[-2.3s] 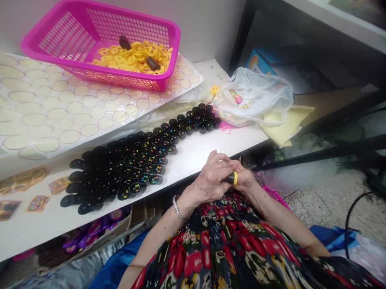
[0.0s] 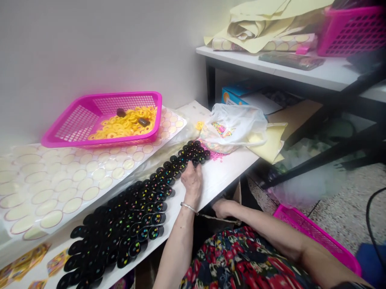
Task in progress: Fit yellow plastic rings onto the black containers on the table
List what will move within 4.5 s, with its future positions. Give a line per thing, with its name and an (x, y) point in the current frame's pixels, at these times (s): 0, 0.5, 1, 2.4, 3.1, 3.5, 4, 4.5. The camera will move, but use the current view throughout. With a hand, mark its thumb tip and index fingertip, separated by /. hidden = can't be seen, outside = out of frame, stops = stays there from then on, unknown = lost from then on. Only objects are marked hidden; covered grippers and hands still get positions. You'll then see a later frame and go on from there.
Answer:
black container: hidden (197, 170) (203, 182) (196, 182) (209, 181) (239, 154) stops
black container: hidden hidden hidden hidden hidden hidden (202, 158) (202, 174)
left hand: (198, 166)/(196, 167) (200, 172)/(199, 174) (206, 185)/(204, 179) (202, 183)/(198, 175) (210, 187)/(207, 175) (206, 174)/(204, 168) (207, 159)/(204, 159) (205, 177)/(203, 176)
right hand: (220, 217)/(216, 217) (222, 163)/(222, 165) (219, 170)/(219, 172) (212, 154)/(211, 157) (208, 187)/(206, 182) (235, 157)/(237, 154) (218, 171)/(218, 173) (218, 169)/(216, 173)

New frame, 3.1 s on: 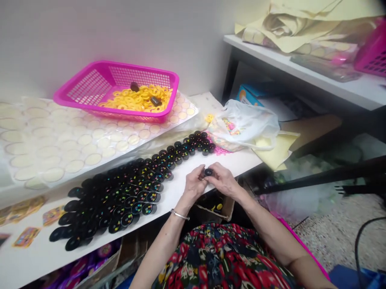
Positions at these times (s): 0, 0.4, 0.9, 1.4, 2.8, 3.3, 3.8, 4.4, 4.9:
black container: (208, 173) (243, 153) stops
black container: hidden hidden (205, 149) (203, 165) stops
yellow plastic ring: hidden hidden hidden hidden hidden hidden (213, 127) (214, 165) (214, 166)
left hand: (208, 178)/(207, 167) (207, 166)/(206, 160) (211, 151)/(207, 151) (205, 168)/(203, 167) (203, 170)/(202, 170) (203, 170)/(203, 168) (203, 169)/(203, 168) stops
right hand: (207, 178)/(205, 173) (239, 156)/(241, 153) (219, 165)/(218, 167) (220, 164)/(217, 167) (212, 133)/(211, 136) (206, 122)/(205, 119) (217, 129)/(216, 132) (217, 170)/(219, 170) (214, 168)/(212, 167)

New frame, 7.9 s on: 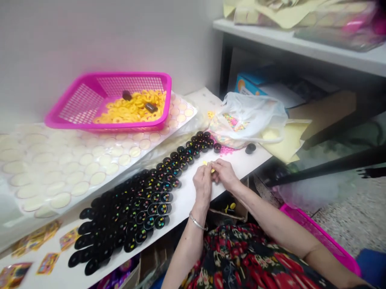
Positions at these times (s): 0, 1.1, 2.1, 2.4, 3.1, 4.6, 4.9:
black container: (209, 171) (234, 218) (230, 200) hidden hidden hidden hidden
yellow plastic ring: (209, 167) (239, 218) (229, 198) hidden hidden hidden hidden
black container: (217, 148) (217, 148) (217, 148) (217, 146) (211, 158) (216, 169) (216, 168)
right hand: (211, 162)/(212, 168) (245, 228)/(225, 212) (230, 205)/(227, 197) (231, 204)/(227, 202) (234, 163)/(232, 167) (228, 161)/(227, 163) (228, 163)/(226, 165)

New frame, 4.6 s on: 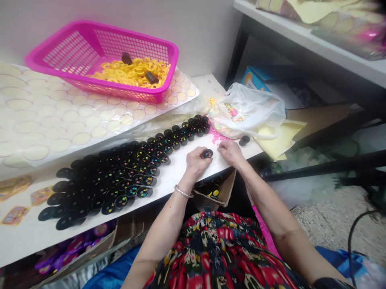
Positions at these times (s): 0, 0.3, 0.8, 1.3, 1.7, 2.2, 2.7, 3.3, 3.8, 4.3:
yellow plastic ring: hidden hidden hidden hidden hidden (208, 102) (219, 142) (216, 145) (214, 142) (214, 140)
right hand: (220, 148)/(218, 151) (219, 150)/(217, 152) (211, 152)/(210, 155) (209, 152)/(208, 155) (214, 104)/(212, 105) (212, 104)/(210, 105) (220, 135)/(223, 139) (218, 150)/(217, 149) (214, 145)/(217, 145) (210, 142)/(215, 140)

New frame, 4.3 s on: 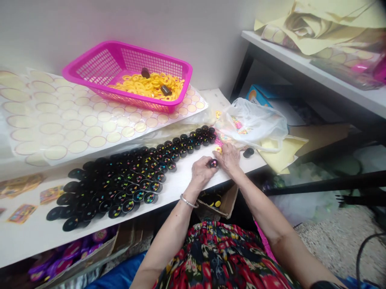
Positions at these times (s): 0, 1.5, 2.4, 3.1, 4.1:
black container: (212, 164) (215, 166) (213, 168) (214, 166) (221, 182)
yellow plastic ring: (220, 150) (217, 162) (215, 165) (219, 162) (223, 181)
left hand: (217, 167)/(215, 163) (214, 158)/(216, 162) (214, 158)/(216, 162) (216, 156)/(215, 163) (227, 186)/(228, 176)
right hand: (216, 152)/(221, 150) (212, 164)/(212, 159) (216, 156)/(214, 161) (213, 162)/(215, 160) (227, 180)/(222, 172)

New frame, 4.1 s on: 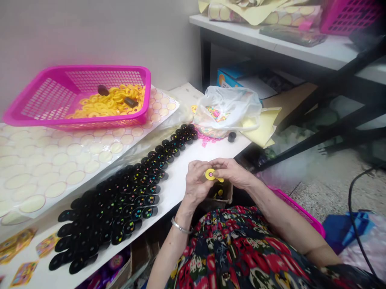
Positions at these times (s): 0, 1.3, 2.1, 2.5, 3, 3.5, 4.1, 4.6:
black container: (209, 176) (235, 199) (221, 195) hidden hidden hidden hidden hidden
yellow plastic ring: (210, 174) (238, 197) (222, 193) hidden hidden hidden hidden hidden
black container: hidden hidden hidden hidden (197, 144) (200, 161) stops
yellow plastic ring: hidden hidden hidden hidden hidden hidden (199, 128) (210, 157)
left hand: (217, 177)/(215, 168) (241, 200)/(245, 194) (208, 181)/(214, 172) (197, 137)/(194, 135) (199, 144)/(198, 145) (203, 163)/(203, 154) (197, 163)/(197, 154) (202, 165)/(198, 157)
right hand: (213, 173)/(208, 167) (238, 206)/(226, 182) (219, 199)/(215, 189) (203, 194)/(200, 193) (206, 136)/(202, 138) (190, 111)/(188, 110) (200, 123)/(197, 125) (210, 166)/(208, 158)

